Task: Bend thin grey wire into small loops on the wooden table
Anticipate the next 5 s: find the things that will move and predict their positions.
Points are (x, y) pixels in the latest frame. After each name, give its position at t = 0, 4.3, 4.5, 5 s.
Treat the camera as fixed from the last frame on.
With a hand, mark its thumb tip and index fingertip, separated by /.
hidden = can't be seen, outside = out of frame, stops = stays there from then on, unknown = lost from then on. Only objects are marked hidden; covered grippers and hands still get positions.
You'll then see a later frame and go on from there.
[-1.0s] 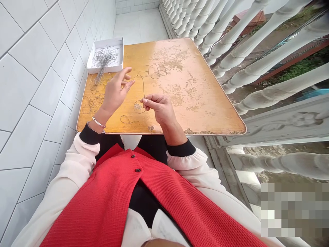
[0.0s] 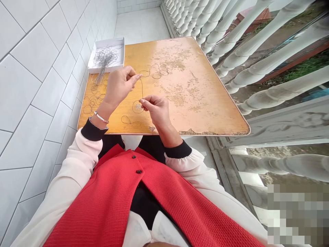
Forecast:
thin grey wire piece: (142, 84) (185, 56) (186, 53) (182, 56)
right hand: (139, 100)/(141, 104) (180, 68)/(183, 67) stops

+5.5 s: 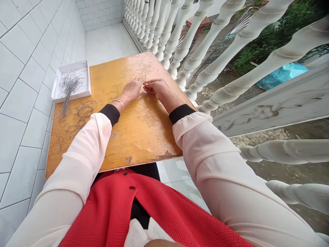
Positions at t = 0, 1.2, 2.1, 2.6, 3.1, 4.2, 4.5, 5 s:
thin grey wire piece: (145, 73) (142, 73) (136, 75) (133, 75) (136, 76) (132, 76) stops
left hand: (142, 92)/(141, 84) (137, 85)/(139, 85) (125, 72)/(129, 75) unknown
right hand: (144, 86)/(145, 85) (142, 85)/(144, 86) (138, 90)/(140, 90) (136, 91)/(137, 91) stops

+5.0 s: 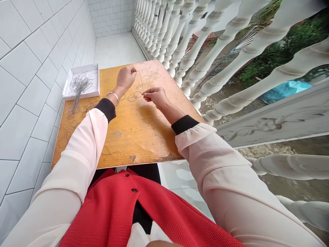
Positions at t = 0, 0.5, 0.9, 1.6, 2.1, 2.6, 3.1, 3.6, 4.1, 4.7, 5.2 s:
thin grey wire piece: (141, 80) (139, 82) (137, 84) (131, 89) (131, 90) (130, 93) (130, 91) (129, 92) (127, 90) (127, 98) (129, 92)
left hand: (134, 73)/(136, 76) (133, 72)/(135, 76) (130, 74)/(133, 78) (128, 77)/(132, 81) (130, 75)/(132, 83) (129, 84)/(133, 81) (126, 82)/(130, 82) (125, 81)/(127, 86) (121, 80)/(123, 85) (116, 86)/(117, 92) (118, 82)/(121, 80)
right hand: (143, 95)/(144, 95) (139, 97)/(140, 98) (135, 103)/(137, 104) (128, 110)/(130, 112) (126, 108)/(128, 111) (126, 109)/(128, 112) (128, 110)/(129, 113) (128, 110)/(129, 113) (129, 111)/(130, 113) (134, 113)/(134, 114) (131, 112)/(132, 113)

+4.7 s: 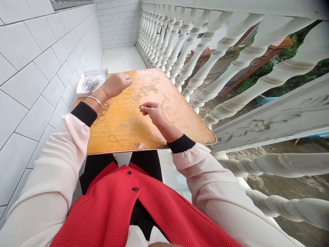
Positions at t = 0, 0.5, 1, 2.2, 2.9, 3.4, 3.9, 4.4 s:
thin grey wire piece: (135, 94) (137, 88) (137, 90) (136, 91) (138, 89) (135, 92) (134, 93) (141, 86)
left hand: (125, 84)/(126, 89) (127, 80)/(130, 79) (131, 80)/(132, 83) (132, 81)/(133, 85) (132, 78)/(134, 79) (125, 81)/(130, 85) (123, 81)/(129, 86) (125, 75)/(128, 72)
right hand: (139, 108)/(140, 108) (137, 106)/(138, 107) (136, 106)/(139, 108) (132, 108)/(133, 110) (135, 107)/(136, 109) (137, 108)/(137, 109) (137, 109)/(138, 109) (140, 103)/(140, 105)

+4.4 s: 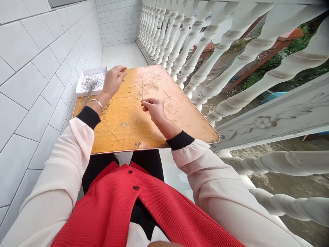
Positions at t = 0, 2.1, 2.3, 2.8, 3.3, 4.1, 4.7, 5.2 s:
thin grey wire piece: (142, 84) (148, 85) (151, 85) (147, 86) (148, 92) (152, 85) (155, 85) (156, 84)
left hand: (125, 73)/(128, 70) (144, 76)/(142, 82) (135, 76)/(136, 81) (137, 83)/(146, 75) (140, 83)/(143, 89) (142, 84)/(147, 78) (139, 84)/(143, 77) (131, 97)/(134, 94)
right hand: (142, 102)/(141, 103) (147, 102)/(148, 103) (149, 102)/(150, 103) (146, 104)/(148, 104) (148, 104)/(149, 104) (148, 100)/(150, 101) (151, 98)/(154, 98) unknown

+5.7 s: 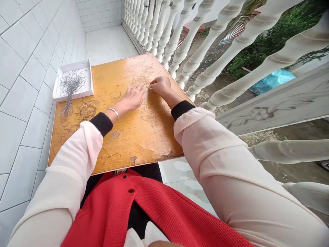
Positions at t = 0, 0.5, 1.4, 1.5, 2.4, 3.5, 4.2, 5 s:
thin grey wire piece: (148, 78) (145, 80) (137, 89) (137, 89) (137, 89) hidden hidden hidden
thin grey wire piece: (108, 156) (108, 156) (108, 156) (108, 156) (106, 154) (114, 140) (121, 141) (122, 127)
left hand: (142, 98)/(145, 89) (148, 98)/(144, 88) (77, 115)/(78, 114) (74, 129)/(74, 129) (105, 146)/(108, 144) (100, 133)/(103, 134) (123, 131)/(125, 135) (106, 125)/(107, 135)
right hand: (151, 86)/(149, 87) (147, 89)/(142, 85) (118, 125)/(116, 125) (113, 125)/(109, 125) (114, 146)/(111, 147) (126, 135)/(118, 129) (121, 114)/(118, 116) (150, 97)/(144, 104)

